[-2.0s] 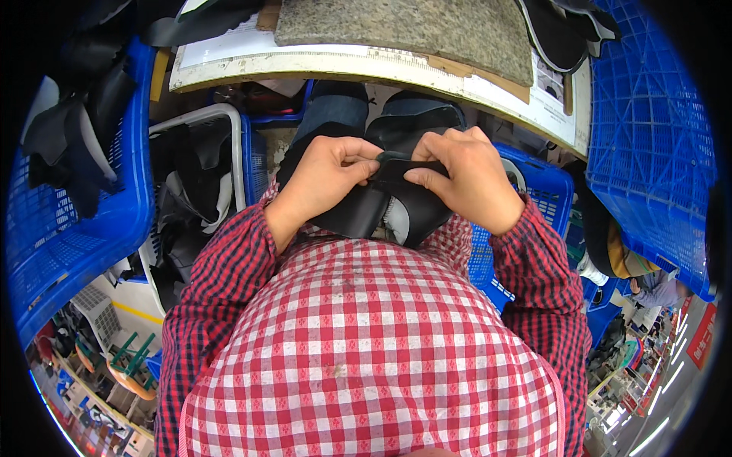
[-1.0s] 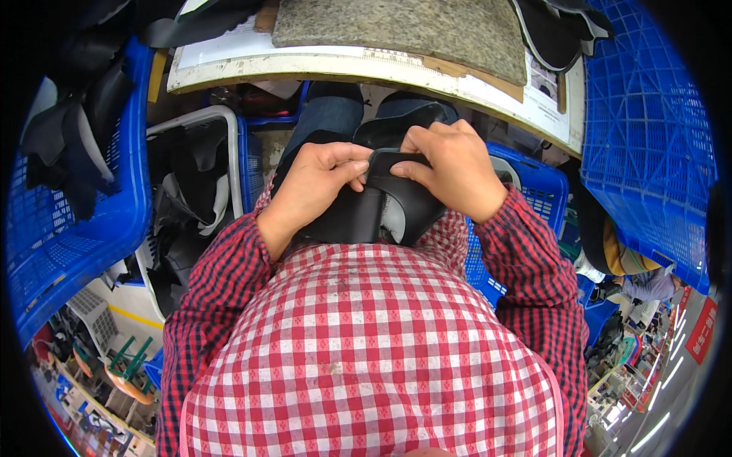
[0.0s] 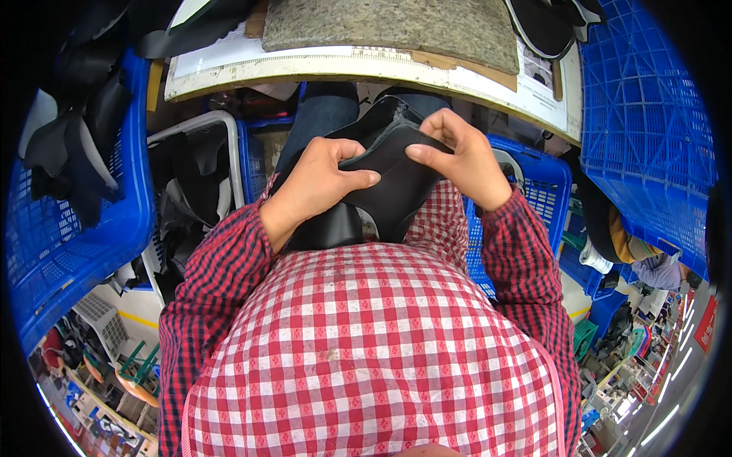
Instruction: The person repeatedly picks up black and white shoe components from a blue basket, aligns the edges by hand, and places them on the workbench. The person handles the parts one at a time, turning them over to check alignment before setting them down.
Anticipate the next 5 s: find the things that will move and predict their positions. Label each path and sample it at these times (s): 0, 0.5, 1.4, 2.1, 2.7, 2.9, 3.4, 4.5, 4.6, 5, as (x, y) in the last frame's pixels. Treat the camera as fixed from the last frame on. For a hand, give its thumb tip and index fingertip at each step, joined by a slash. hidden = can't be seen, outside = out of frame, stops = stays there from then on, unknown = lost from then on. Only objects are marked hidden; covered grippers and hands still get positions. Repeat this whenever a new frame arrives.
black leather shoe upper: (383, 181) (379, 175) (383, 178) (406, 71) outside outside (466, 57) hidden hidden hidden
black leather shoe upper: (551, 23) (551, 23) (551, 23) (551, 23) (551, 23) (551, 23) (551, 23) (551, 23) (551, 23) outside
left hand: (376, 179)/(372, 175) (382, 137)/(393, 133) (382, 176)/(375, 173) (309, 69)/(293, 25) unknown
right hand: (404, 156)/(418, 138) (411, 154)/(429, 140) (414, 157)/(437, 159) (503, 133)/(539, 97) unknown

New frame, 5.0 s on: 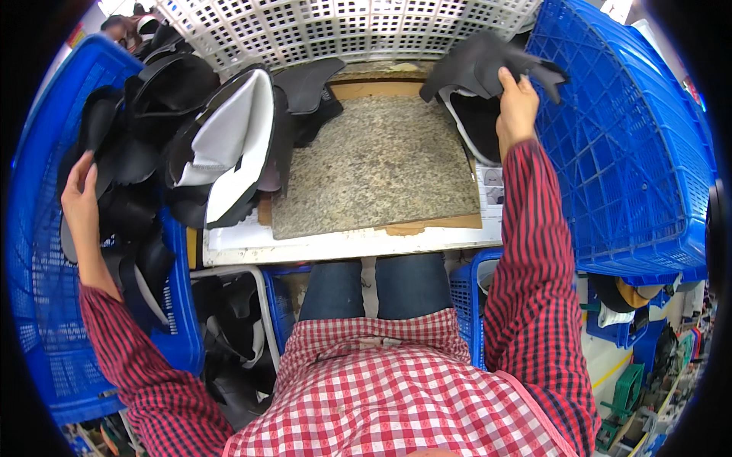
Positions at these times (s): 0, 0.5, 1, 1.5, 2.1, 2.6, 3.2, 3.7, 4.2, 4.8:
black leather shoe upper: (486, 82) (375, 202) (371, 194) (384, 178) (400, 185) (420, 190) (411, 177) (422, 149) (396, 148) (394, 191)
left hand: (98, 164)/(96, 150) (351, 247)/(343, 216) (363, 259)/(356, 247) (374, 255)/(376, 241) (376, 266)/(383, 254) (375, 270)/(391, 263) (358, 244)/(382, 235) (355, 173)/(353, 144) (389, 221)/(379, 190) (380, 211)/(392, 209)
right hand: (498, 69)/(499, 70) (415, 230)/(408, 217) (437, 251)/(438, 240) (459, 231)/(431, 233) (465, 235)/(447, 246) (476, 216)/(438, 231) (424, 222)/(411, 196) (428, 176)/(428, 165) (419, 172)/(416, 160) (413, 190)/(407, 190)

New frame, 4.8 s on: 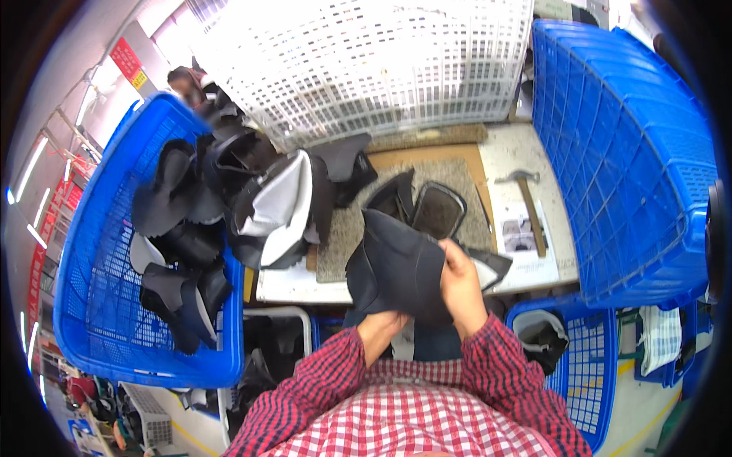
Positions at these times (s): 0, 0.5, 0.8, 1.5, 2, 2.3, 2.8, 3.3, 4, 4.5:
black leather shoe upper: (406, 254) (409, 251) (405, 265) (406, 277) (409, 274) (409, 263) (408, 214) (392, 271) (397, 271) (387, 282)
left hand: (407, 275)/(419, 273) (375, 310)/(387, 259) (366, 321)/(376, 312) (382, 334)/(388, 317) (379, 323)/(387, 312) (377, 323)/(388, 313) (458, 386)/(485, 377) (421, 330)/(439, 323) (416, 330)/(427, 324) (411, 341)/(418, 338)
right hand: (428, 254)/(422, 254) (415, 279)/(410, 264) (425, 308)/(413, 300) (433, 313)/(424, 304) (443, 335)/(427, 313) (432, 316)/(425, 302) (476, 221)/(462, 214) (449, 289)/(433, 289) stops

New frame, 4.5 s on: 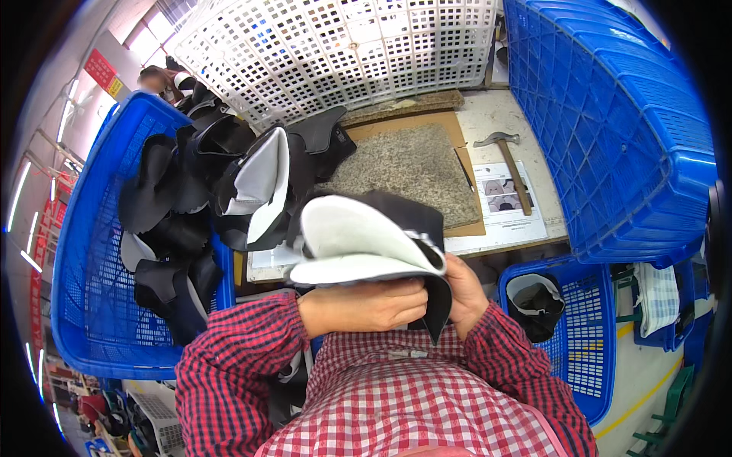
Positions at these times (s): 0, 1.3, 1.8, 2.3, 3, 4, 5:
black leather shoe upper: (372, 246) (399, 207) (384, 192) (385, 196) (419, 222) (428, 219) (407, 227)
left hand: (401, 303)/(407, 300) (419, 292)/(451, 279) (386, 196)/(384, 189) (378, 231)/(375, 226) (405, 263)/(425, 250) (425, 276)/(434, 254) (397, 247)/(399, 241)
right hand: (432, 247)/(418, 248) (458, 197)/(446, 197) (478, 199)/(490, 191) (409, 221)/(412, 214) (530, 220)/(523, 203) (449, 229)/(447, 221) (434, 227)/(428, 213)

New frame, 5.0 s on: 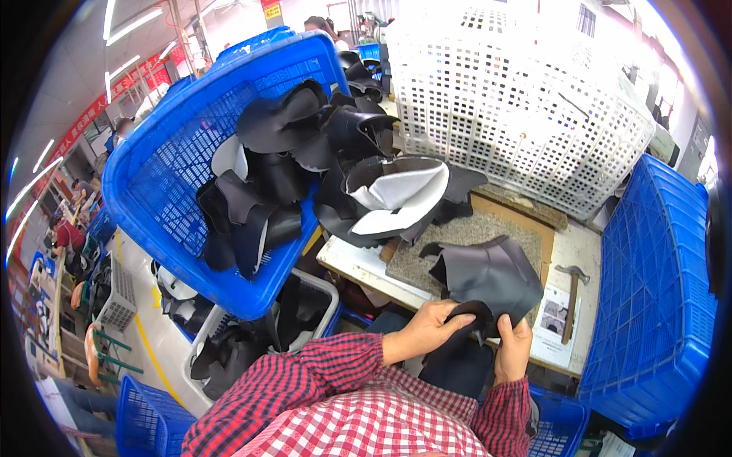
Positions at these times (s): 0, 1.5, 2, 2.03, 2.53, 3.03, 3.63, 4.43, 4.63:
black leather shoe upper: (483, 303) (416, 367) (416, 383) (417, 382) (416, 382) (416, 382) (412, 380) (384, 371) (390, 380)
left hand: (467, 314)/(468, 310) (380, 380)/(388, 368) (398, 385)/(410, 385) (398, 384)/(410, 384) (400, 384)/(411, 383) (397, 387)/(410, 384) (394, 387)/(406, 383) (381, 353)/(381, 351) (385, 344)/(390, 346)
right hand: (502, 315)/(503, 302) (411, 401)/(415, 401) (411, 399)/(421, 390) (412, 399)/(420, 392) (415, 392)/(421, 394) (411, 393)/(417, 396) (410, 392)/(415, 397) (392, 374)/(401, 372) (406, 387)/(416, 390)

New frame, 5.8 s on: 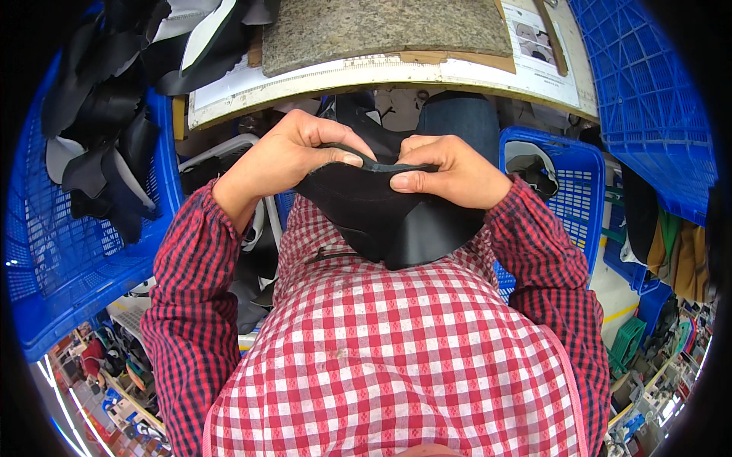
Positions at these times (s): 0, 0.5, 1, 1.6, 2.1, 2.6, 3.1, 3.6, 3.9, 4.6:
black leather shoe upper: (383, 200) (376, 198) (373, 193) (373, 198) (379, 193) (371, 192) (353, 190) (330, 188) (267, 192) (366, 200)
left hand: (353, 166)/(370, 160) (348, 159)/(360, 155) (348, 178)/(342, 145) (346, 176)/(348, 156) (342, 164)/(342, 159) (334, 178)/(332, 168) (320, 171)/(319, 163) (274, 149)/(277, 148) (125, 100)/(146, 121) (397, 205)/(387, 159)
right hand: (391, 188)/(392, 185) (386, 188)/(393, 183) (365, 188)/(367, 162) (360, 191)/(370, 169) (379, 189)/(384, 174) (385, 184)/(381, 164) (370, 181)/(374, 164) (344, 196)/(366, 167) (437, 76)/(434, 18) (426, 178)/(403, 141)

